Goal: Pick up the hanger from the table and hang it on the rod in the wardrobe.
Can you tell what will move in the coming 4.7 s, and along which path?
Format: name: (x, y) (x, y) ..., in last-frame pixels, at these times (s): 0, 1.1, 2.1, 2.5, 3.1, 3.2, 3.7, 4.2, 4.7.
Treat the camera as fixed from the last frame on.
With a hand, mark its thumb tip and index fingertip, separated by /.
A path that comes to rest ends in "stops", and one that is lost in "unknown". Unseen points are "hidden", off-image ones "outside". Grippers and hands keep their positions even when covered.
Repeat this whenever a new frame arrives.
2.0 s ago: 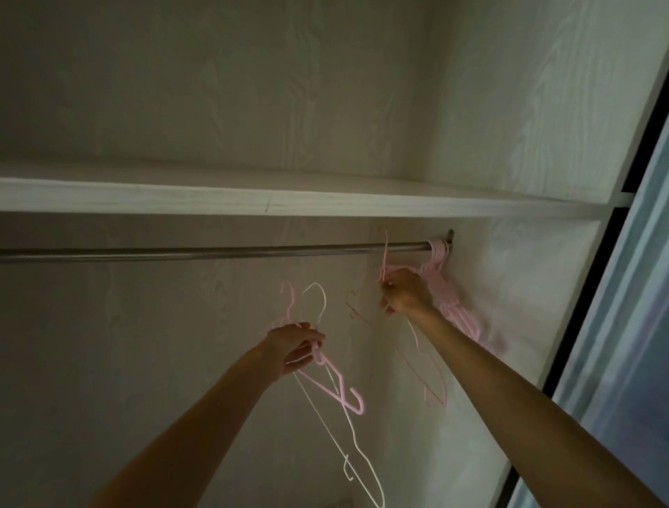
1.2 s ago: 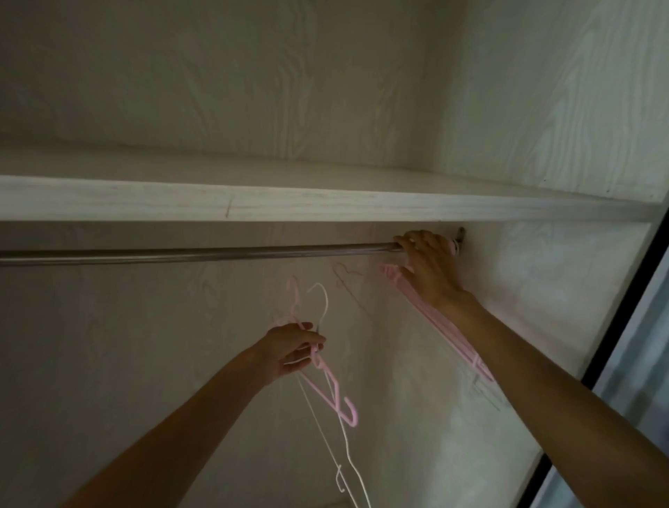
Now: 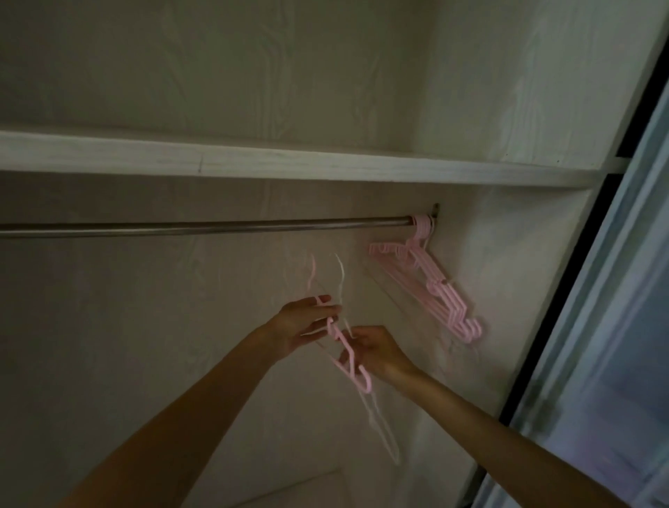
white wire hanger: (352, 361) (348, 297) (413, 302) stops
pink plastic hanger: (332, 335) (310, 320) (334, 338) (392, 316) (389, 284) (388, 289) (399, 289) (415, 280) (411, 275)
left hand: (341, 310)/(336, 298) (317, 292)/(313, 290) (348, 306)/(340, 301) (368, 250)/(359, 243) (310, 239)/(306, 209) (311, 240)/(306, 208) (310, 244)/(306, 208) (312, 252)/(303, 210) (419, 433)/(421, 424)
right hand: (342, 342)/(336, 346) (350, 242)/(353, 209) (348, 256)/(350, 279) (392, 270)/(387, 280) (375, 238)/(377, 251) (372, 241)/(384, 240) (396, 254)/(393, 224) (406, 267)/(395, 242) outside

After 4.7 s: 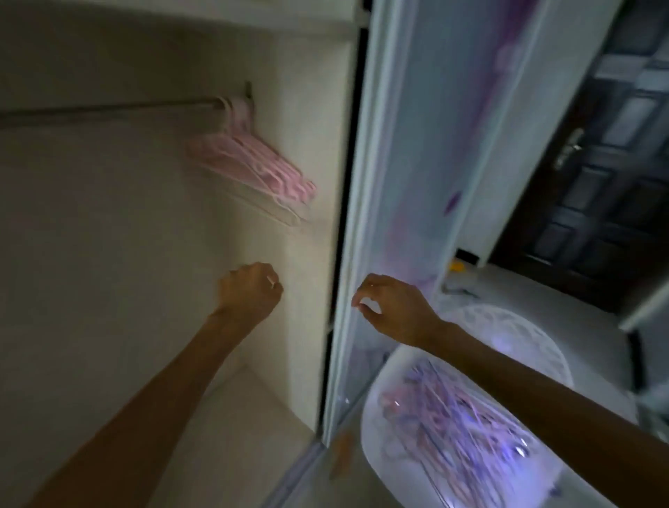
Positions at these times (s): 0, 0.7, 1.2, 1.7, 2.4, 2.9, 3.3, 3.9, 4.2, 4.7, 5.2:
white wire hanger: hidden (478, 436) (478, 436) (463, 428) (506, 396) (575, 394) (557, 433) (300, 361) (212, 253) (212, 198) (209, 200)
blue wire hanger: hidden (460, 415) (460, 415) (444, 403) (484, 400) (532, 384) (490, 425) (203, 430) (107, 359) (135, 303) (132, 279)
blue wire hanger: hidden (457, 416) (457, 416) (442, 404) (479, 406) (531, 385) (499, 438) (190, 452) (70, 372) (109, 306) (116, 275)
left hand: (275, 281)/(277, 277) (440, 421)/(429, 423) (401, 433)/(392, 429) (416, 410)/(417, 410) (483, 364)/(486, 367) (513, 326)/(522, 329) (439, 341)/(456, 347) (171, 288)/(185, 294) (91, 227)/(102, 232) (89, 193)/(113, 201) (122, 202)/(125, 191)
right hand: (360, 300)/(351, 302) (547, 451)/(538, 452) (451, 455)/(461, 451) (451, 434)/(452, 446) (507, 405)/(502, 410) (544, 382)/(531, 386) (492, 395)/(483, 406) (301, 319)/(294, 327) (226, 228)/(214, 219) (196, 165)/(189, 154) (185, 131)/(191, 99)

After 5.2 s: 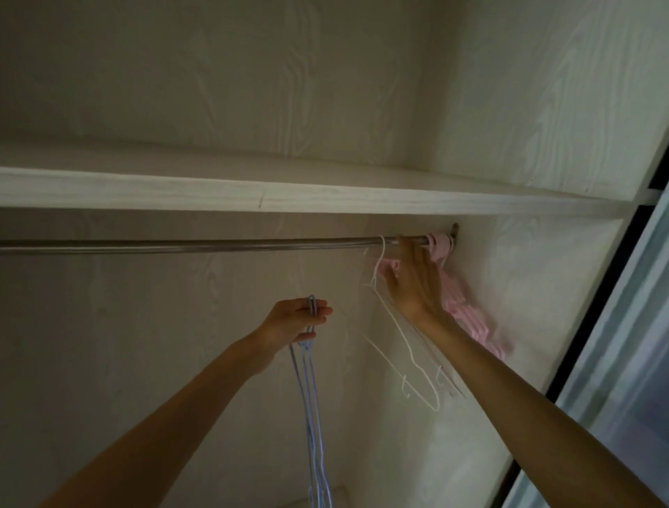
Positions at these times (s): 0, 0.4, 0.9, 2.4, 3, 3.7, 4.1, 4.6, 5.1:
white wire hanger: (395, 335) (405, 318) (432, 320) (441, 322) stops
blue wire hanger: (311, 403) (314, 394) (305, 412) (376, 334) (414, 320) (423, 328) stops
blue wire hanger: (306, 405) (308, 399) (298, 416) (313, 415) (293, 405) (389, 339) (364, 337) (379, 320) (414, 328)
left hand: (325, 320)/(327, 306) (326, 317)/(327, 312) (316, 322)/(321, 313) (312, 319)/(317, 305) (307, 313)/(310, 301) (298, 262)/(304, 225) (302, 266)/(304, 226) stops
right hand: (389, 261)/(402, 235) (385, 260)/(384, 232) (398, 254)/(406, 225) (371, 271)/(387, 247) (392, 259)/(400, 223) (385, 299)/(380, 277) (368, 298)/(369, 281) (377, 262)/(379, 225) (409, 267)/(410, 226)

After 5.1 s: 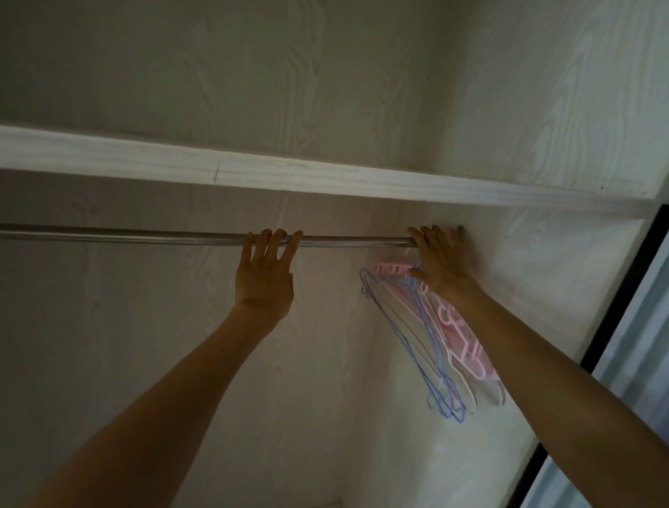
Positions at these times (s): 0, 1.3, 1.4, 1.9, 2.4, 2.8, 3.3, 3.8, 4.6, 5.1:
white wire hanger: hidden outside outside outside outside outside outside hidden outside (390, 423)
white wire hanger: hidden outside outside outside outside outside outside hidden outside (332, 453)
white wire hanger: hidden outside outside outside outside outside outside hidden outside (321, 459)
left hand: (294, 267)/(297, 221) outside outside outside outside outside outside outside outside (323, 371)/(318, 369)
right hand: (410, 270)/(412, 227) outside outside outside outside outside outside outside outside (404, 365)/(395, 380)

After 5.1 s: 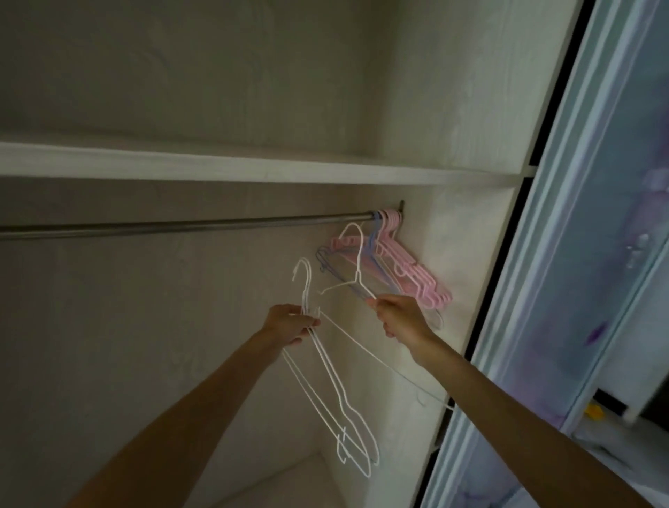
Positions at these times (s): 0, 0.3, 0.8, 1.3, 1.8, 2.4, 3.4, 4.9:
white wire hanger: (376, 330) (357, 287) (340, 285) (363, 264) (351, 251) stops
white wire hanger: (329, 377) (327, 345) (317, 342) (310, 334) (324, 338) (367, 303) (347, 290) hidden
white wire hanger: (322, 382) (320, 352) (311, 350) (304, 341) (320, 347) (308, 349) (291, 347) (331, 300)
left hand: (315, 319)/(313, 317) (315, 292)/(310, 287) (307, 286)/(303, 281) (306, 280)/(301, 275) (311, 283)/(310, 280) (298, 290)/(304, 284) (292, 281)/(298, 275) (289, 240)/(286, 205)
right hand: (375, 304)/(369, 316) (346, 267)/(346, 276) (330, 236)/(338, 210) (363, 234)/(363, 207) (322, 269)/(324, 284) (361, 282)/(358, 292) (340, 235)/(341, 207) (316, 242)/(336, 210)

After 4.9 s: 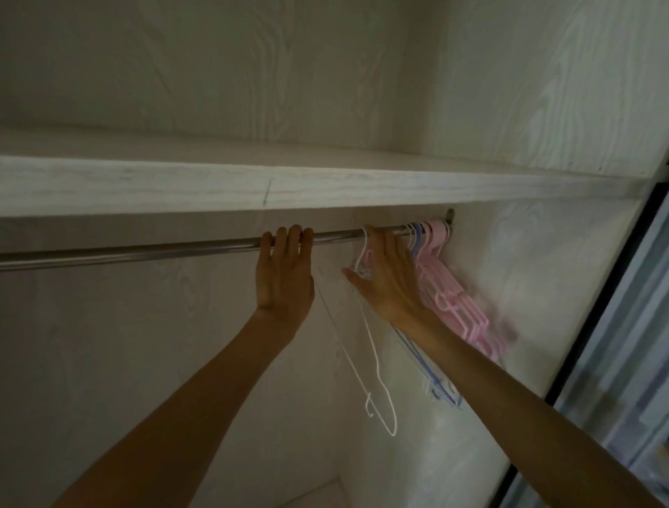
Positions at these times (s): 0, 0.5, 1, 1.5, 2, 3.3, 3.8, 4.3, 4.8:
white wire hanger: (361, 335) (406, 324) (408, 319) (392, 305) (392, 305) hidden hidden hidden hidden
left hand: (309, 264)/(307, 219) (305, 267)/(308, 220) (303, 269)/(306, 220) (335, 337)/(346, 299) outside outside outside outside outside
right hand: (344, 266)/(369, 223) (379, 256)/(394, 221) (391, 263)/(404, 216) (444, 343)/(442, 329) outside outside outside outside outside

